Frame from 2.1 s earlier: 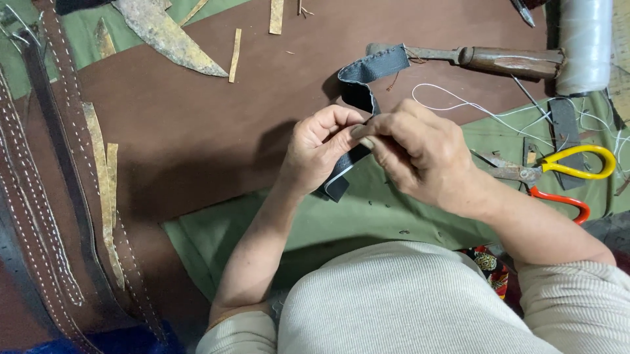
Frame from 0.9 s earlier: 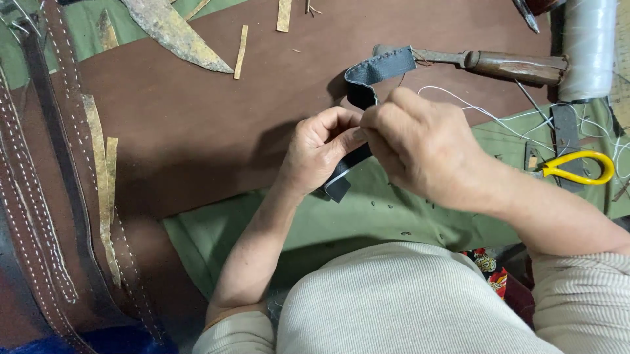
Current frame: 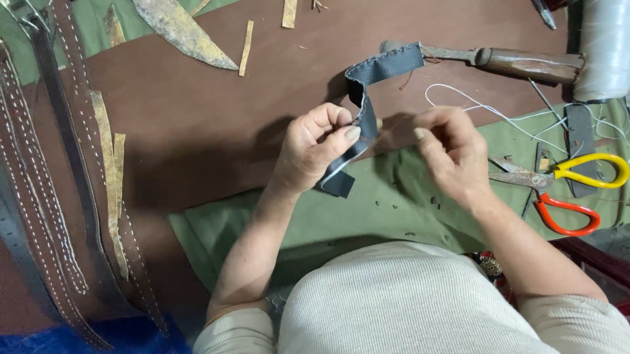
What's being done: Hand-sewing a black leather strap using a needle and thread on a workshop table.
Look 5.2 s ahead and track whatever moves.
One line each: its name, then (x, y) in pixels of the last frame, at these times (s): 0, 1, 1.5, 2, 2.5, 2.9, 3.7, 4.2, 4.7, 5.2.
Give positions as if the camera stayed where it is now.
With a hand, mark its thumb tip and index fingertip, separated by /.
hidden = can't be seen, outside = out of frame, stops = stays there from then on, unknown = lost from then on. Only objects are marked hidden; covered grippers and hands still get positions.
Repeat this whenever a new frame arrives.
black leather strap: (365, 116) (364, 122) (361, 119) (370, 126) (383, 134) (373, 139) (374, 141) (377, 141) (379, 149) (356, 130)
wooden-handled sewing awl: hidden hidden (379, 151) (387, 171) (395, 172) (391, 162) (392, 171) (393, 172) (401, 160) (385, 157)
reddish-brown thread: (392, 126) (366, 149) (353, 138) (357, 149) (369, 155) (355, 146) (361, 166) (364, 166) (364, 170) (351, 146)
left hand: (358, 131)/(354, 130) (354, 139)/(348, 136) (342, 127)/(334, 133) (351, 135)/(345, 143) (361, 138)/(359, 141) (361, 158)/(357, 141) (352, 138)/(358, 138) (358, 144)/(362, 136) (358, 162)/(363, 141) (337, 132)/(350, 119)
right hand: (416, 133)/(415, 120) (365, 152)/(370, 112) (381, 168)/(364, 144) (395, 188)/(373, 164) (404, 183)/(380, 170) (393, 181)/(385, 158) (397, 186)/(387, 167) (401, 182)/(383, 172) (396, 176)/(393, 150) (389, 173)/(378, 149)

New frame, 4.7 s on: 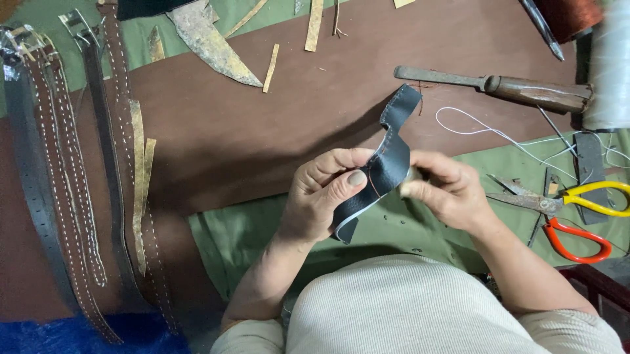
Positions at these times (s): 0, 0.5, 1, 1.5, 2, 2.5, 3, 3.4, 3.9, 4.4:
black leather strap: (388, 165) (368, 147) (365, 146) (362, 138) (374, 153) (385, 156) (386, 172) (390, 185) (387, 179) (369, 179)
wooden-handled sewing awl: (409, 177) (394, 173) (402, 174) (392, 166) (402, 162) (396, 160) (389, 157) (387, 154) (391, 163) (466, 140)
reddish-brown thread: (373, 184) (361, 162) (360, 161) (359, 154) (373, 165) (425, 96) (445, 96) (463, 119) (460, 122) (402, 157)
left hand: (368, 177)/(373, 158) (349, 148)/(363, 137) (344, 148)/(354, 140) (347, 146)/(360, 136) (360, 149)/(366, 148) (372, 167)/(375, 157) (365, 164)/(371, 163) (365, 164)/(376, 172) (361, 154)/(371, 162) (332, 156)/(334, 157)
right hand: (404, 192)/(402, 167) (397, 189)/(388, 165) (400, 188)/(400, 164) (392, 179)/(392, 154) (392, 172)/(402, 147) (405, 160)/(390, 132) (389, 203)/(394, 191) (391, 164)/(385, 138) (389, 162)/(379, 157) (421, 142)/(421, 131)

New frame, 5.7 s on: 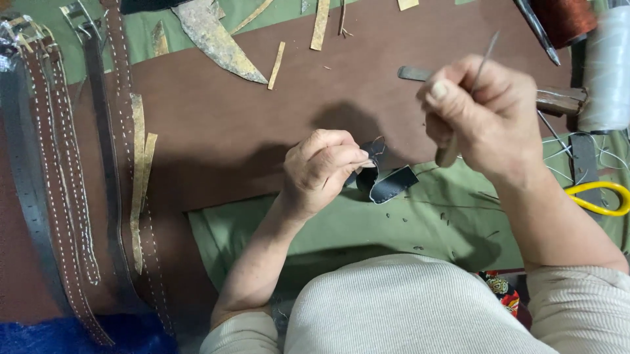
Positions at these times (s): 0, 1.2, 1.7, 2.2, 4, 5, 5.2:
black leather strap: (372, 183) (351, 177) (326, 167) (330, 169) (369, 137) (376, 133) (376, 134)
wooden-handled sewing awl: (463, 116) (445, 174) hidden hidden hidden (377, 167) (376, 167)
reddish-brown thread: (380, 148) (383, 151) (369, 130) (359, 114) (436, 115) (432, 121) (431, 120)
left hand: (367, 152)/(363, 154) (348, 136)/(344, 138) (309, 121)/(306, 121) (312, 133)/(309, 131) (345, 153)/(349, 143) (348, 156)/(353, 144) (348, 158)/(352, 145)
right hand: (425, 91)/(427, 100) (416, 167)/(426, 170) unknown

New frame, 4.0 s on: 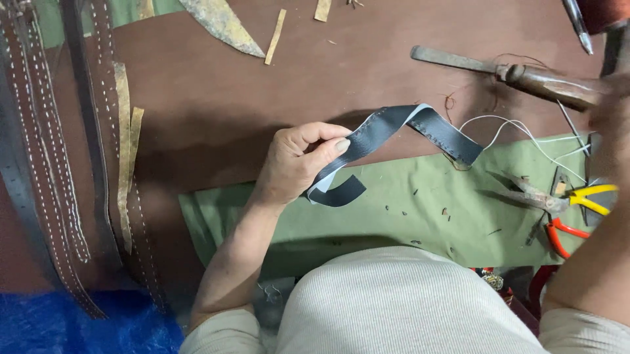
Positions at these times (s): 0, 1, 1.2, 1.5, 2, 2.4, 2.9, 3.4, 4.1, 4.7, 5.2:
black leather strap: (376, 130) (385, 126) (385, 126) (384, 124) (383, 124) (384, 124) (401, 112) (406, 101) (397, 119) (393, 122) (393, 127)
wooden-handled sewing awl: hidden (382, 163) (382, 163) (380, 161) (380, 161) (381, 161) (370, 148) (379, 151) (393, 155) hidden hidden
reddish-brown thread: (451, 106) (448, 116) (448, 115) (447, 114) (447, 114) (448, 115) (455, 118) (452, 110) (444, 107) (438, 103) (436, 100)
left hand: (349, 147)/(354, 135) (352, 150)/(358, 137) (352, 151)/(357, 137) (351, 150)/(356, 136) (352, 149)/(357, 137) (351, 148)/(358, 135) (349, 128)/(363, 122) (366, 129)/(377, 123) (373, 145)/(388, 143) (373, 149)/(384, 148) (373, 151)/(383, 151)
right hand: (584, 108)/(608, 57) (375, 170)/(366, 143) (375, 168)/(365, 143) (374, 167)/(363, 142) (372, 164)/(363, 140) (370, 163)/(361, 139) (366, 147)/(360, 123) (370, 135)/(366, 132) (396, 130)/(394, 143) (398, 135)/(394, 147) (397, 143)/(393, 152)

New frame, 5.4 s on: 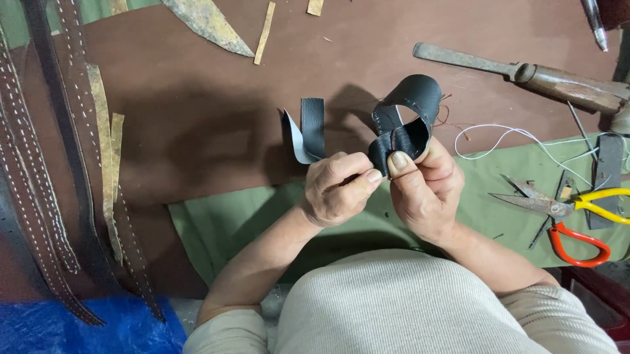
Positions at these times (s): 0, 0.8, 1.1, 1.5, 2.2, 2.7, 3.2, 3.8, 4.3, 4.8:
black leather strap: (396, 142) (394, 140) (394, 138) (396, 133) (396, 118) (397, 122) (394, 140) (389, 160) (364, 204) (366, 211)
wooden-handled sewing awl: hidden hidden hidden hidden (376, 160) (371, 175) (343, 171) hidden hidden (366, 204)
reddish-brown thread: (442, 112) (441, 118) (442, 120) (446, 124) (440, 128) (435, 138) (435, 144) (381, 222) (382, 238) (380, 239)
left hand: (373, 170)/(383, 172) (377, 172)/(386, 172) (378, 169)/(386, 170) (381, 162)/(386, 161) (344, 140)/(344, 132) (334, 142)/(334, 134) (322, 139)/(331, 133) (337, 163)/(350, 158) (343, 170)/(349, 163) (346, 177)/(353, 170)
right hand: (398, 155)/(395, 165) (399, 151)/(398, 168) (398, 148)/(398, 167) (402, 138)/(401, 156) (378, 172)/(384, 155) (378, 189)/(371, 178) (379, 207)/(388, 197) (451, 151)/(453, 145) (366, 179)/(368, 174) (381, 186)/(376, 176)

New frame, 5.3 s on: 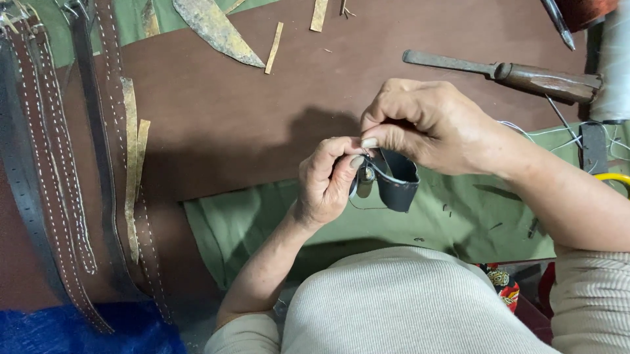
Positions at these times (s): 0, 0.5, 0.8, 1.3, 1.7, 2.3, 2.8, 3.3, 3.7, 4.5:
black leather strap: (394, 183) (392, 173) (394, 182) (392, 186) (406, 189) (371, 138) (360, 86) (357, 80) (358, 83) (346, 79)
wooden-handled sewing awl: (366, 175) (363, 182) (367, 181) (365, 185) (371, 191) (352, 150) (365, 148) (365, 153) (377, 159) (367, 137)
reddish-brown thread: (368, 153) (377, 203) (377, 203) (372, 165) (374, 160) (385, 124) (390, 121) (392, 122) (392, 122) (388, 117)
left hand: (354, 156)/(359, 149) (353, 155)/(360, 148) (351, 158)/(356, 152) (353, 166)/(360, 160) (361, 177)/(372, 172) (332, 128)/(333, 125) (335, 118)/(337, 113) (331, 112)/(331, 107) (332, 112)/(332, 106) (333, 116)/(332, 114)
right hand: (364, 141)/(366, 140) (371, 162)/(363, 159) (386, 162)/(370, 160) (386, 161)/(381, 165) (372, 137)/(376, 139) (366, 162)/(370, 146) (361, 145)/(348, 151) (361, 156)/(351, 143) (376, 156)/(358, 153) (366, 154)/(361, 129)

